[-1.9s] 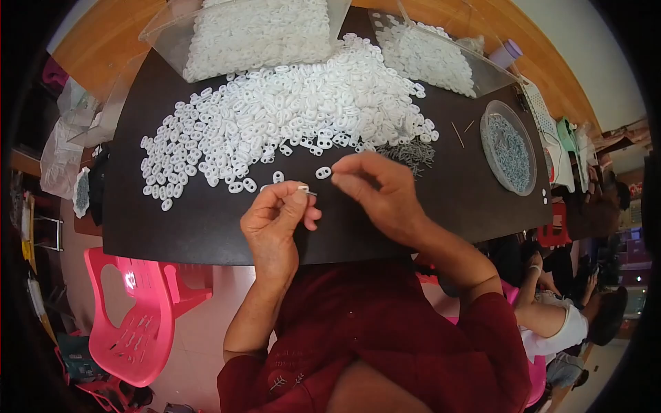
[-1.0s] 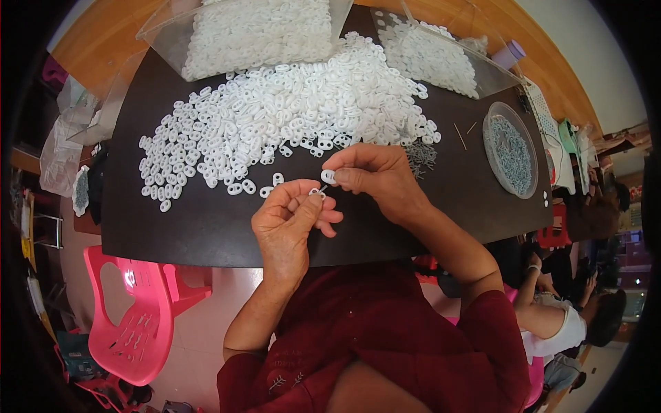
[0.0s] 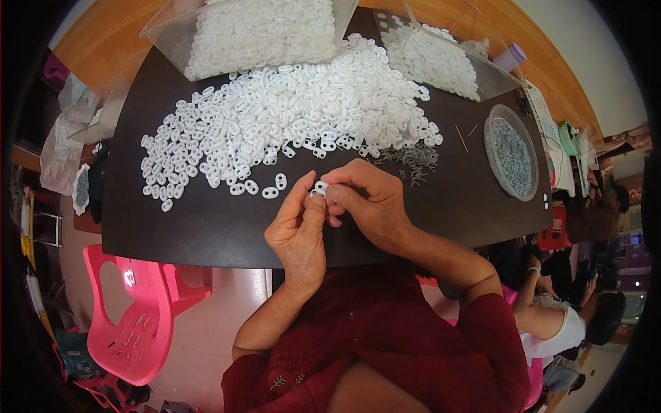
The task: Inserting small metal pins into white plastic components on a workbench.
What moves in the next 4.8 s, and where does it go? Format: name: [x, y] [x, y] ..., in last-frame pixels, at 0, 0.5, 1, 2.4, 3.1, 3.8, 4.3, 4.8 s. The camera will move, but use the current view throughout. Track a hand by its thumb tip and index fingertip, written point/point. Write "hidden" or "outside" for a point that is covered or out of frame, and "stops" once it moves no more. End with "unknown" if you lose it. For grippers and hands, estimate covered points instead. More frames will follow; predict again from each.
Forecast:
white plastic insert: [315, 194] [320, 196] [319, 197] [322, 200] [323, 199] [324, 204] stops
left hand: [319, 196]/[313, 171] [321, 198]/[318, 175] [320, 199]/[316, 177] [317, 200]/[311, 174] [316, 201]/[312, 180] [317, 205]/[311, 185] [313, 206]/[311, 189] [308, 206]/[309, 193]
right hand: [334, 190]/[325, 183] [339, 194]/[329, 181] [336, 195]/[331, 183] [331, 206]/[321, 180] [328, 206]/[324, 176] [327, 209]/[325, 186] [327, 213]/[326, 189] [322, 214]/[326, 189]

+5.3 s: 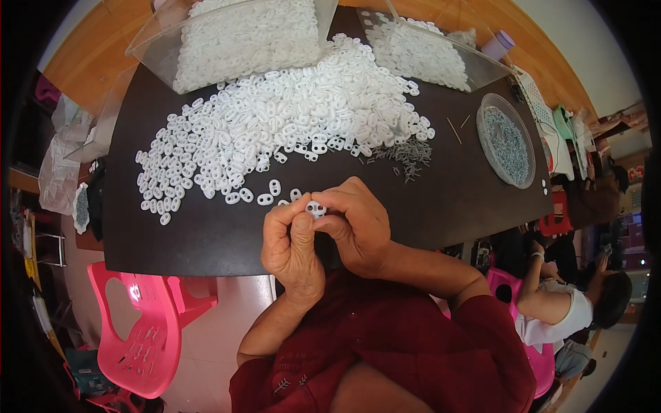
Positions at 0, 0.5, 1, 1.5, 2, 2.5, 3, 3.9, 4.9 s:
white oval two-hole shell: [315, 209] [316, 215] [357, 152] hidden hidden hidden hidden hidden hidden
left hand: [301, 215]/[303, 202] [303, 221]/[305, 207] [280, 215]/[275, 191] [244, 202]/[242, 190] [304, 166]/[312, 157] [305, 170]/[311, 163] [300, 173]/[306, 170] [300, 187]/[297, 185] [313, 201]/[313, 196]
right hand: [313, 220]/[320, 193] [315, 223]/[321, 202] [365, 158]/[367, 151] [457, 29]/[456, 21] [394, 113]/[392, 106] [345, 157]/[342, 151] [335, 160]/[334, 156] [344, 178]/[343, 176] [326, 196]/[323, 181]

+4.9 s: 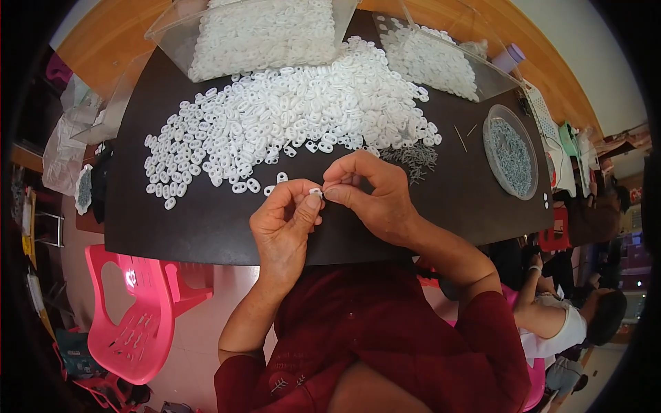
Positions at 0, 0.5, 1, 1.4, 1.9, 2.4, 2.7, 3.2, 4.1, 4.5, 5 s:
white plastic insert: [315, 192] [318, 203] [263, 199] [270, 198] [294, 194] [299, 195] [301, 195] [303, 193] [302, 193] [310, 200] [307, 200]
small metal pin: [322, 193] [323, 201] [271, 201] [279, 196] [304, 193] [306, 189] [306, 191] [305, 189] [304, 186] [315, 193] [311, 195]
white oval two-hole shell: [302, 190] [302, 190] [302, 190] [304, 189] [318, 184] [316, 183] [311, 188] [310, 188] [321, 190] [318, 180] [310, 185]
left hand: [319, 195]/[319, 191] [320, 206]/[319, 201] [264, 201]/[264, 195] [270, 200]/[270, 193] [293, 197]/[292, 185] [299, 197]/[298, 183] [300, 196]/[298, 186] [301, 193]/[300, 184] [297, 194]/[297, 184] [310, 201]/[302, 183] [308, 202]/[299, 182]
right hand: [332, 192]/[331, 177] [328, 200]/[328, 190] [314, 194]/[306, 179] [315, 188]/[308, 179] [323, 180]/[314, 182] [323, 184]/[314, 176] [318, 189]/[311, 181] [321, 184]/[316, 182] [332, 190]/[329, 181] [330, 177]/[326, 171] [324, 185]/[318, 177]

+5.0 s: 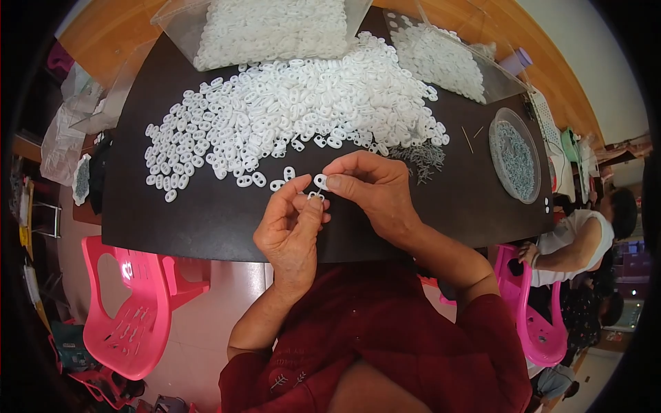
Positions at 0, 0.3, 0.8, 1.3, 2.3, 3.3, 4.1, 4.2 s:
white oval two-hole shell: [321, 182] [321, 186] [319, 188] [322, 189] [316, 197] [320, 214] stops
left hand: [316, 198]/[307, 178] [316, 197]/[308, 176] [316, 196]/[312, 175] [310, 198]/[313, 179] [305, 204]/[304, 184] [305, 220]/[309, 202] [312, 222]/[311, 195] [313, 223]/[312, 196]
right hand: [333, 181]/[327, 173] [334, 186]/[328, 178] [332, 195]/[324, 181] [326, 202]/[326, 178] [318, 217]/[323, 182] [317, 228]/[325, 200] [323, 216]/[328, 199] [322, 217]/[329, 200]

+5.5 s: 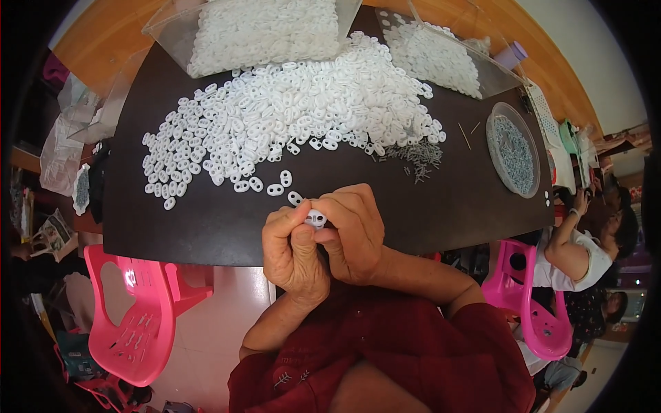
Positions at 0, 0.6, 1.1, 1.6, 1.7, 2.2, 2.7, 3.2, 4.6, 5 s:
white oval two-hole shell: [315, 218] [321, 216] [343, 179] [457, 25] hidden hidden hidden hidden hidden hidden
white plastic insert: hidden hidden hidden hidden hidden hidden hidden [302, 183] [313, 192] [305, 189]
left hand: [306, 229]/[304, 208] [312, 225]/[311, 208] [316, 216]/[304, 183] [261, 199]/[259, 183] [269, 199]/[269, 181] [294, 167]/[291, 164] [313, 170]/[316, 170] [300, 174]/[304, 176] [316, 194]/[310, 178] [307, 190]/[303, 179]
right hand: [316, 225]/[320, 205] [320, 218]/[326, 203] [362, 175]/[361, 170] [477, 24]/[476, 7] [473, 29]/[472, 12] [416, 94]/[415, 86] [372, 165]/[379, 164] [371, 151]/[365, 149] [326, 187]/[321, 174] [322, 190]/[321, 174]

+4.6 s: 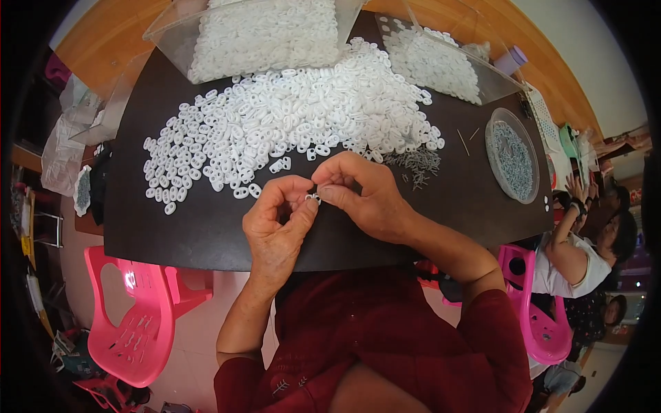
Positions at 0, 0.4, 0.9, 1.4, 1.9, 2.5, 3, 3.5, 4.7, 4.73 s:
white plastic insert: [313, 198] [305, 196] [307, 198] [308, 201] [311, 203] [305, 204] [289, 205] [251, 211] [290, 194] [290, 195]
small metal pin: [316, 193] [313, 196] [315, 199] [315, 203] [313, 202] [311, 202] [296, 202] [256, 205] [295, 190] [295, 191]
white oval two-hole shell: hidden hidden hidden hidden hidden hidden hidden [289, 203] [313, 195] [313, 195]
left hand: [315, 201]/[310, 185] [307, 197]/[303, 186] [307, 200]/[309, 194] [308, 201]/[310, 198] [313, 207]/[313, 201] [307, 208]/[308, 197] [287, 208]/[289, 196] [244, 210]/[248, 201] [282, 193]/[290, 188] [282, 193]/[291, 188]
right hand: [325, 193]/[320, 181] [321, 197]/[320, 181] [325, 201]/[322, 183] [323, 203]/[322, 186] [322, 204]/[319, 190] [319, 201]/[314, 190] [318, 194]/[316, 189] [296, 212]/[298, 198] [323, 200]/[323, 194] [323, 200]/[324, 193]

